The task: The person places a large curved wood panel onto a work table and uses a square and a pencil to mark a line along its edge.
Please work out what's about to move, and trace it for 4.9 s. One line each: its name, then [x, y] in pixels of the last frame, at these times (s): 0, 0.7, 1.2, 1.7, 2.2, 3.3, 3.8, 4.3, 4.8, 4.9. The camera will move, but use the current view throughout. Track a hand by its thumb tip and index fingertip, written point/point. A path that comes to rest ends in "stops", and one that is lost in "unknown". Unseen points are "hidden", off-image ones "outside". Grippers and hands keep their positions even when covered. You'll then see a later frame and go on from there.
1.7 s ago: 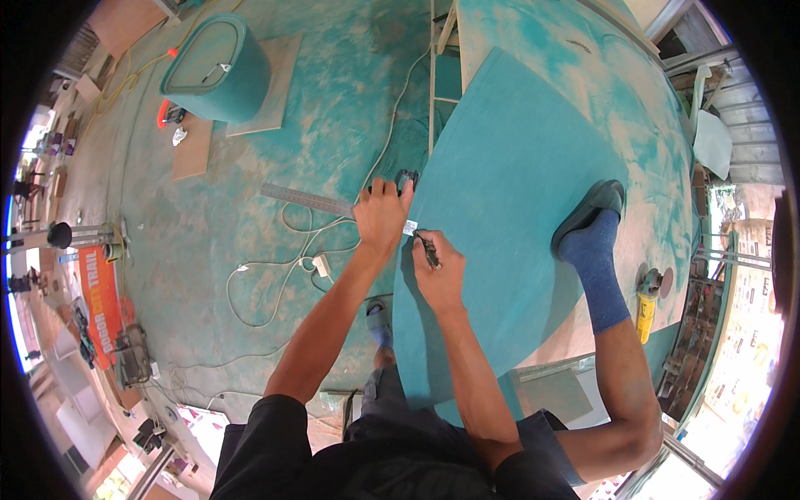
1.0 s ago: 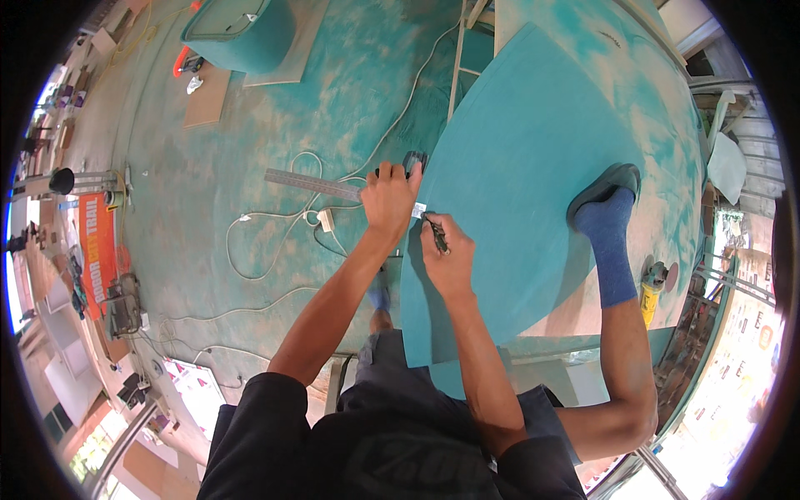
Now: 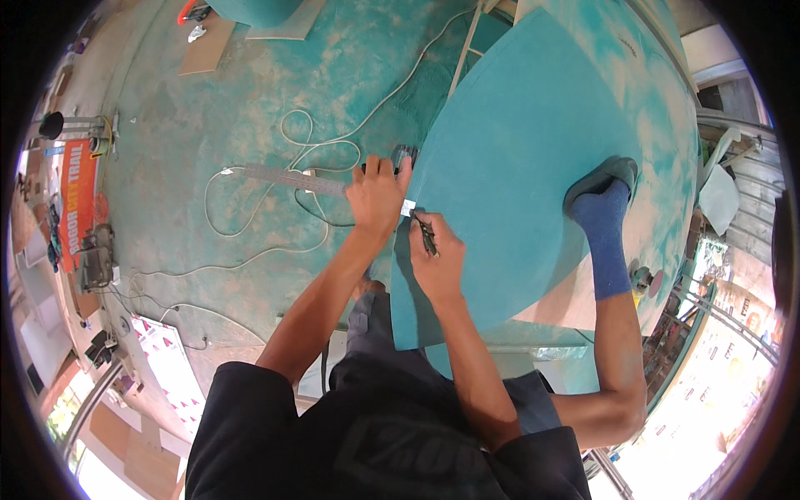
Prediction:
metal combination square: [332, 187] [334, 193] [329, 226] [326, 258] [332, 284] [340, 310] [337, 304] [337, 305] [341, 321] [342, 324]
dark pencil: [426, 235] [429, 235] [424, 261] [423, 288] [426, 308] [429, 327] [429, 319] [429, 317] [430, 328] [430, 331]
left hand: [407, 162]/[388, 174] [406, 164]/[387, 176] [398, 192]/[379, 204] [392, 221]/[377, 235] [391, 245]/[378, 259] [391, 267]/[380, 283] [392, 263]/[381, 279] [391, 265]/[380, 281] [391, 279]/[382, 295] [392, 281]/[382, 298]
right hand: [418, 226]/[421, 221] [419, 227]/[421, 222] [414, 252]/[416, 246] [413, 280]/[415, 273] [416, 300]/[417, 292] [418, 317]/[420, 311] [417, 313]/[420, 307] [418, 313]/[420, 307] [419, 326]/[422, 319] [419, 328]/[422, 322]

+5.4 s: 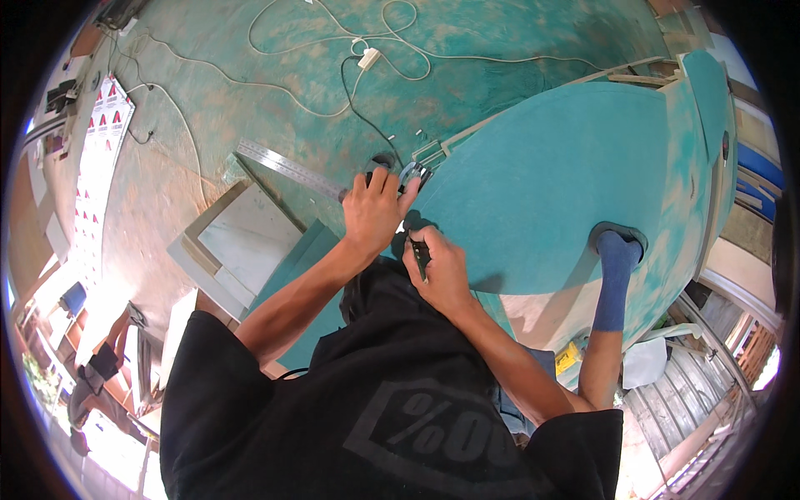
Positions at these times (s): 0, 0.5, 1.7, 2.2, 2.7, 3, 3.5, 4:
metal combination square: [329, 187] [326, 195] [311, 231] [295, 179] [336, 167] [365, 172] hidden hidden
dark pencil: [419, 256] [418, 260] [413, 277] [543, 215] [493, 209] hidden hidden hidden
left hand: [414, 183]/[392, 193] [409, 188]/[389, 196] [386, 222]/[372, 227] [320, 134]/[313, 165] [431, 197]/[389, 178] [377, 184]/[353, 188] [414, 204]/[399, 206] [396, 264]/[401, 254]
right hand: [410, 247]/[419, 242] [407, 251]/[415, 247] [401, 272]/[408, 268] [538, 193]/[533, 184] [487, 210]/[507, 196] [643, 344]/[642, 314] [714, 395]/[710, 370] [743, 361]/[729, 335]

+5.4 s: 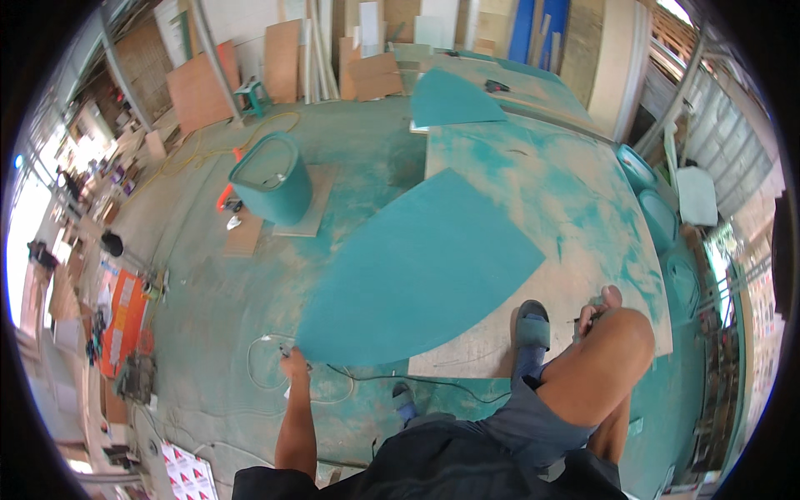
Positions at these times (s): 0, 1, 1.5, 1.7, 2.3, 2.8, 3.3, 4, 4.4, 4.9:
large curved teal wood panel: [419, 272] [433, 256] [437, 232] [405, 236] [400, 258] [431, 269] [417, 269] stops
metal combination square: [286, 355] [335, 363] [338, 292] [343, 299] [332, 307] [351, 262] [332, 275] [346, 361] [377, 384] [373, 413]
dark pencil: [585, 320] [536, 278] [538, 277] [506, 289] [524, 312] [556, 307] [582, 332] hidden hidden hidden
left hand: [297, 344]/[298, 351] [324, 342]/[325, 344] [350, 286]/[351, 292] [361, 290]/[361, 296] [351, 301]/[337, 308] [361, 265]/[347, 252] [341, 279]/[336, 278] [375, 350]/[369, 350] [401, 364]/[395, 360] [401, 377]/[393, 381]
right hand: [607, 289]/[594, 331] [530, 276]/[536, 267] [527, 280]/[539, 269] [507, 293]/[519, 289] [516, 313]/[516, 314] [547, 302]/[545, 300] [576, 321]/[567, 321] [490, 328]/[483, 338] [348, 361]/[359, 363] [344, 347]/[350, 350]

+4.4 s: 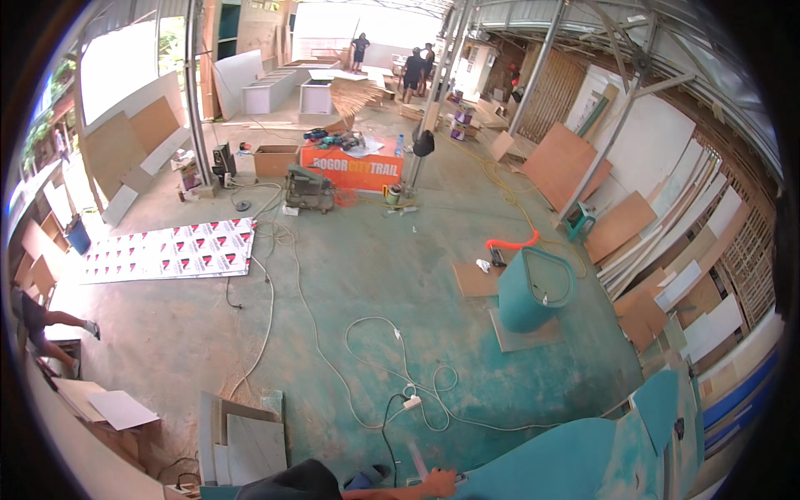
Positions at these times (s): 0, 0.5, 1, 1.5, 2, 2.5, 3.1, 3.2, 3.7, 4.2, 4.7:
metal combination square: [422, 470] [393, 473] [394, 472] [402, 472] [412, 471] [397, 499] [373, 494] [374, 492] [394, 493] [387, 478] [385, 480]
left hand: [452, 487]/[450, 479] [440, 490]/[428, 482] [437, 489]/[424, 484] [440, 487]/[432, 485] [439, 493]/[434, 487] [394, 499]/[391, 493] outside/[371, 498] outside/[372, 498] outside/[393, 496] [401, 483]/[384, 483] [395, 490]/[383, 483]
right hand: [512, 473]/[498, 475] [523, 466]/[509, 466] [547, 465]/[532, 467] [513, 454]/[501, 455] [507, 464]/[496, 464] outside outside outside outside outside outside

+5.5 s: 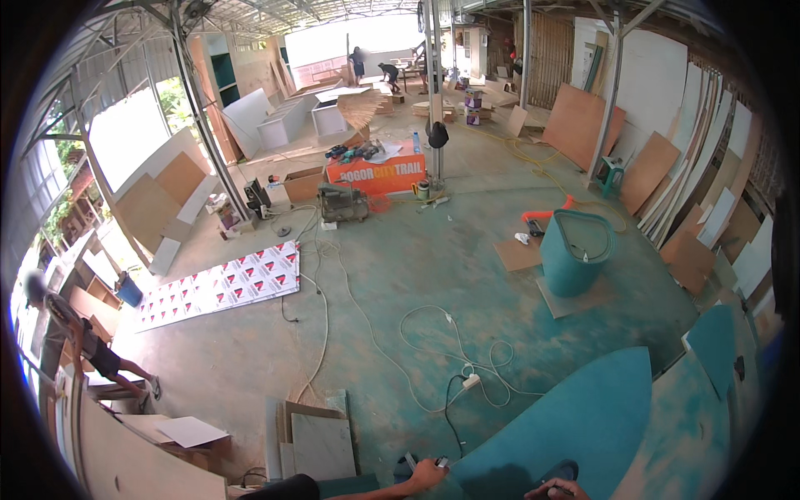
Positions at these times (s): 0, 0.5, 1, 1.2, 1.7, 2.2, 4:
metal combination square: [422, 465] [426, 462] [380, 465] [365, 466] [423, 388] [467, 336] [491, 412]
dark pencil: [550, 486] [553, 494] [573, 496] outside outside [556, 416] [541, 447]
left hand: [449, 468]/[442, 466] [447, 470]/[437, 469] [387, 471]/[374, 468] [370, 471]/[354, 467] [421, 361]/[428, 376] [414, 325]/[442, 307] [512, 451]/[515, 457]
right hand: [558, 493]/[542, 496] [548, 498]/[538, 499] [561, 495]/outside outside [667, 488]/[647, 487] [536, 421]/[535, 415] [527, 456]/[525, 445]

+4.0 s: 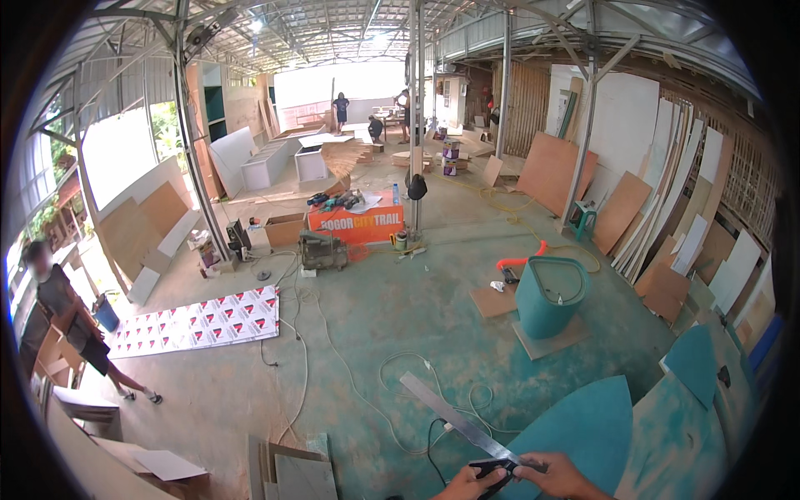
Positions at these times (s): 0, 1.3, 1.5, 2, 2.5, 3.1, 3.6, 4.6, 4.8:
metal combination square: [481, 440] [381, 436] [386, 422] [374, 396] [405, 450] [390, 440] [425, 454] [441, 463] [444, 458]
left hand: [504, 472]/[507, 478] [390, 440]/[397, 443] [399, 428]/[405, 433] [409, 419]/[411, 428] [421, 457]/[419, 470] [414, 455]/[415, 470] [444, 475]/[447, 480] [457, 486]/[457, 487] [459, 484]/[459, 484]
right hand: [519, 474]/[516, 466] outside outside outside outside [533, 487]/[532, 485] [543, 496]/[547, 497] outside outside

